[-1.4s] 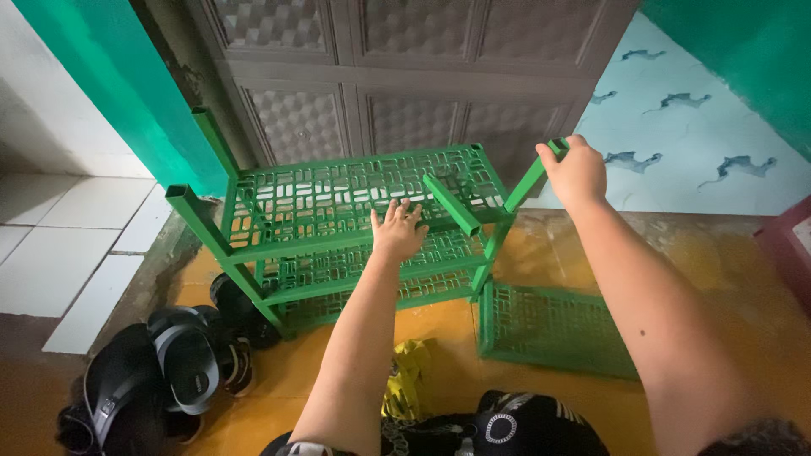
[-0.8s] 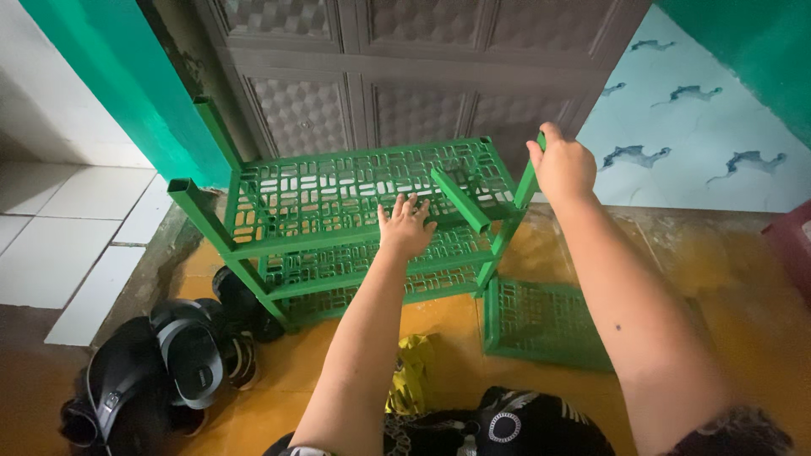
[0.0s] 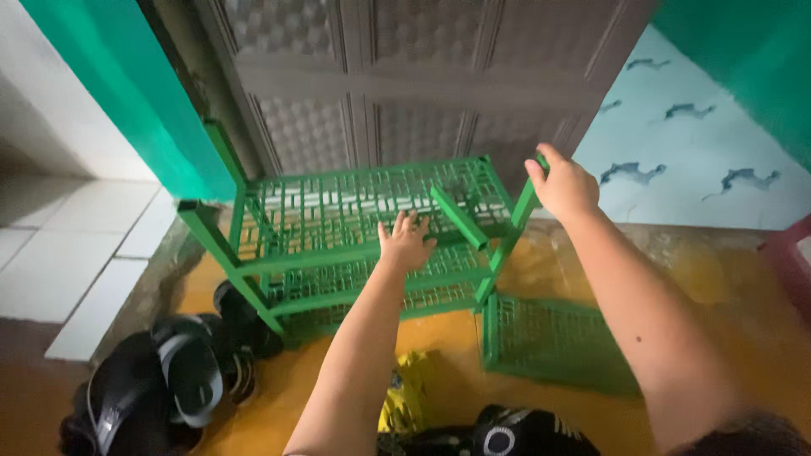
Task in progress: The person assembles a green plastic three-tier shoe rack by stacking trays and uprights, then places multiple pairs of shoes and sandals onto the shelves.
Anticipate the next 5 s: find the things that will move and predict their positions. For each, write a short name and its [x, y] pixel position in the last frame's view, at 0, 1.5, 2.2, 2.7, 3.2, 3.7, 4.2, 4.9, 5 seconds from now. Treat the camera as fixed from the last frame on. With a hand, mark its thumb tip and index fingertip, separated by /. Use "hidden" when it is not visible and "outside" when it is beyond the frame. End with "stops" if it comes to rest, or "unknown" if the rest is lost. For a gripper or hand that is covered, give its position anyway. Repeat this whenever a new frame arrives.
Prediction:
green plastic upright post: [459, 217] [459, 217] [451, 186] [487, 111] [487, 123] stops
left hand: [434, 240]/[425, 215] [430, 213]/[406, 191] [411, 209]/[404, 196] [394, 196]/[376, 175] [395, 192]/[376, 170] [394, 191]/[376, 170] [395, 190]/[375, 169] [474, 155]/[462, 127] [479, 145]/[467, 120]
right hand: [530, 165]/[541, 151] [511, 110]/[517, 139] [463, 192]/[465, 174] [497, 96]/[503, 71] [497, 105]/[505, 86] [504, 95]/[509, 85] [498, 98]/[502, 81] [493, 100]/[494, 78] [499, 105]/[495, 84]

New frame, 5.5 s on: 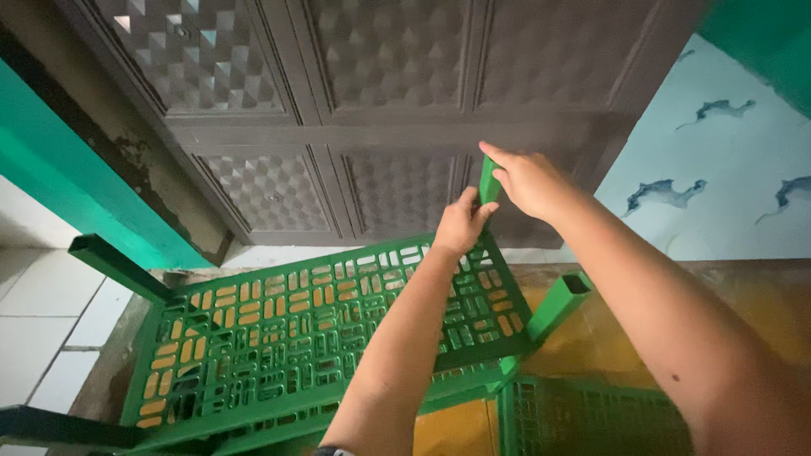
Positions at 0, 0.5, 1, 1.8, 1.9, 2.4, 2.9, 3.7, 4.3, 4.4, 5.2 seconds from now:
green plastic upright post: [489, 186] [493, 197] [488, 203] [486, 202] [488, 198] [523, 233] stops
green plastic tray with handles: [589, 422] [589, 422] [589, 422] [589, 422] [589, 422] [589, 422] [589, 422] [688, 432] outside outside hidden
left hand: [496, 205]/[478, 199] [499, 216]/[481, 209] [495, 221]/[476, 215] [486, 232]/[473, 223] [473, 239]/[471, 212] [515, 339]/[524, 310] [520, 445]/[534, 426] [528, 425]/[542, 404] outside/[652, 453] outside outside
right hand: [494, 172]/[479, 140] outside/[515, 11] [449, 138]/[445, 114] [541, 137]/[541, 112] [576, 168]/[579, 140] [663, 308]/[679, 280] [553, 395]/[559, 376] [555, 402]/[570, 401] [734, 373]/[778, 359] [746, 378]/[804, 350] unknown

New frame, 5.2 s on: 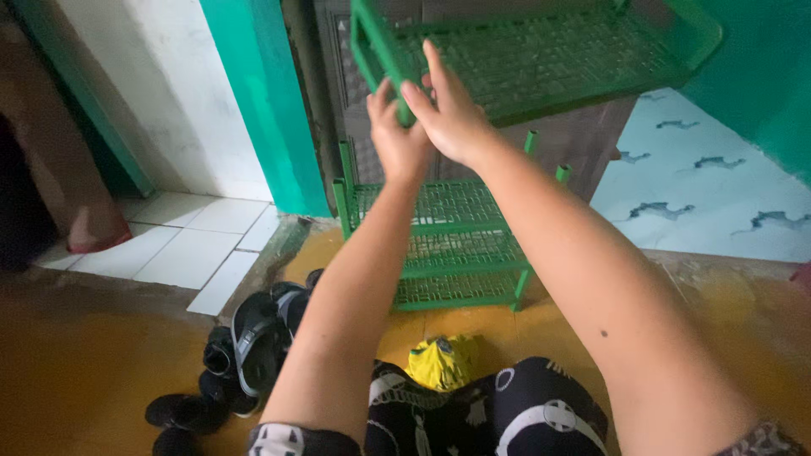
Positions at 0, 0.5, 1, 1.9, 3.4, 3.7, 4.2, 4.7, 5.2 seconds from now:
green plastic tray with handles: [539, 63] [465, 83] [468, 122] [453, 128] [452, 150] [456, 149] stops
left hand: [426, 108]/[411, 89] [303, 111]/[299, 100] [265, 139]/[275, 133] [301, 147]/[291, 140] [330, 188]/[296, 169] [331, 209]/[314, 195] [326, 211]/[309, 184] [332, 205]/[286, 178] [324, 164]/[319, 160]
right hand: [405, 92]/[428, 40] [482, 129]/[465, 92] [479, 138]/[466, 128] [453, 137]/[442, 131] [455, 174]/[437, 161] [454, 174]/[437, 162] [456, 176]/[438, 164] [458, 180]/[440, 167] [458, 198]/[442, 168]

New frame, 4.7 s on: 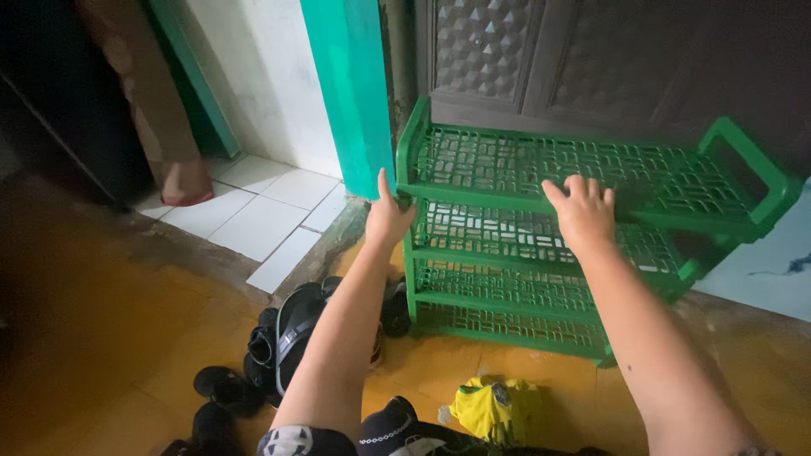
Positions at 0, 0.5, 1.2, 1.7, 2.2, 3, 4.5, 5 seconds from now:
green plastic tray with handles: [583, 174] [587, 176] [576, 183] [564, 194] [565, 180] [561, 164] stops
left hand: [417, 207]/[375, 170] [418, 162]/[412, 156] [406, 88]/[380, 78] [432, 141]/[434, 133] [429, 128]/[413, 99] [559, 220]/[552, 176] [573, 163]/[547, 145] [566, 175]/[544, 156]
right hand: [563, 203]/[545, 185] [560, 223]/[549, 187] [516, 157]/[521, 139] [507, 159]/[508, 141] [520, 164]/[521, 144] [758, 161]/[769, 137] outside [730, 105]/[770, 80]

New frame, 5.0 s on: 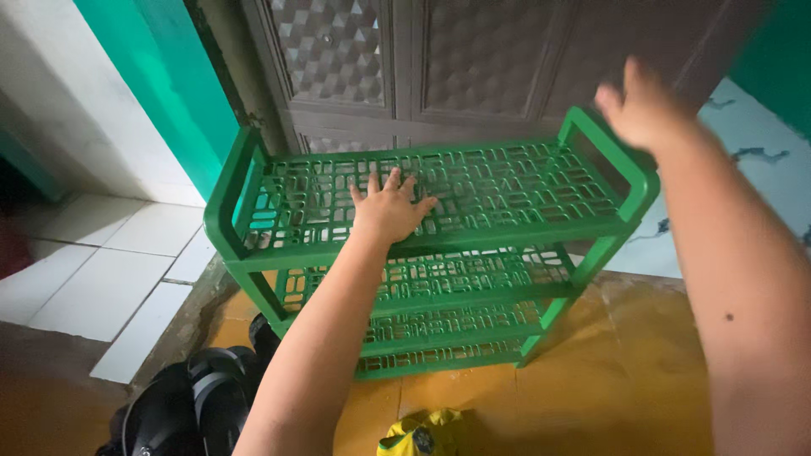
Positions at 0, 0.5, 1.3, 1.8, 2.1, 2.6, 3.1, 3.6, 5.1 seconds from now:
green plastic shoe rack: [428, 285] [428, 285] [428, 285] [428, 286] [453, 273] [448, 254] [451, 248] [451, 246] [442, 235]
green plastic tray with handles: [431, 193] [417, 195] outside [357, 321] [380, 278] [410, 175] [422, 167] [433, 159] [313, 178]
left hand: [434, 201]/[410, 176] [427, 202]/[406, 180] [397, 255]/[389, 218] [237, 241]/[218, 237] [264, 197]/[250, 189] [287, 182]/[274, 180] [289, 167]/[276, 166] [287, 166]/[290, 169] [310, 233]/[298, 223]
right hand: [600, 92]/[638, 57] [575, 142]/[591, 101] [642, 170]/[659, 149] [631, 176]/[653, 156] [672, 150]/[683, 138] [634, 149]/[648, 136] [641, 148]/[663, 127] [619, 172]/[627, 173] [513, 200]/[519, 172]

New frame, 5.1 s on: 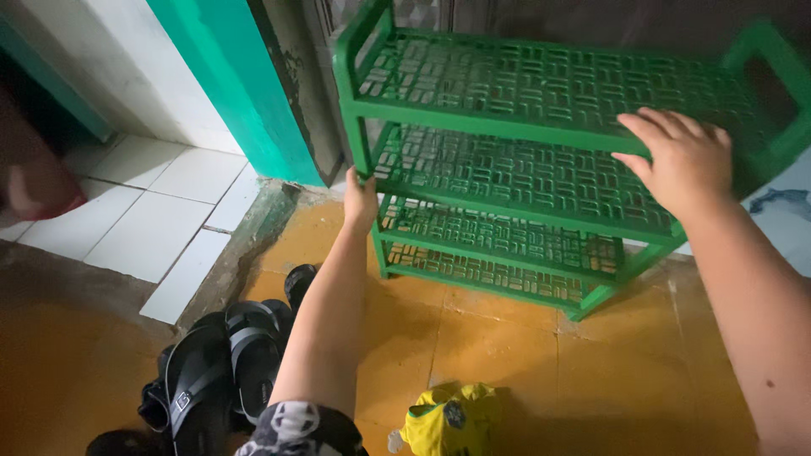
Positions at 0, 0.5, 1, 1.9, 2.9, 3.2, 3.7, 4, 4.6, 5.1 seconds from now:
green plastic shoe rack: [513, 190] [522, 187] [524, 186] [501, 206] stops
green plastic tray with handles: [564, 91] [554, 73] [554, 70] outside outside outside hidden hidden hidden hidden
black flip-flops with grey straps: [199, 386] [199, 386] [199, 386] [199, 386] [199, 386] [199, 379] [199, 368] [221, 368] [236, 367] [268, 342]
grey and black sandals: [255, 355] [255, 355] [255, 355] [255, 355] [255, 355] [255, 355] [255, 355] [255, 355] [212, 390] [210, 377]
left hand: [372, 178]/[360, 165] [381, 175]/[368, 165] [387, 174]/[376, 165] [408, 189]/[375, 152] [113, 319]/[26, 265] [143, 348]/[95, 306] [230, 371]/[207, 347] [248, 372]/[231, 358] [238, 371]/[226, 359] [258, 319]/[244, 305]
right hand: [619, 156]/[635, 123] [651, 147]/[624, 107] [655, 148]/[628, 102] [602, 166]/[605, 95] [272, 288]/[217, 218] [262, 343]/[213, 291] [286, 362]/[275, 336] [291, 375]/[286, 355] [277, 391]/[278, 360] [296, 353]/[301, 322]

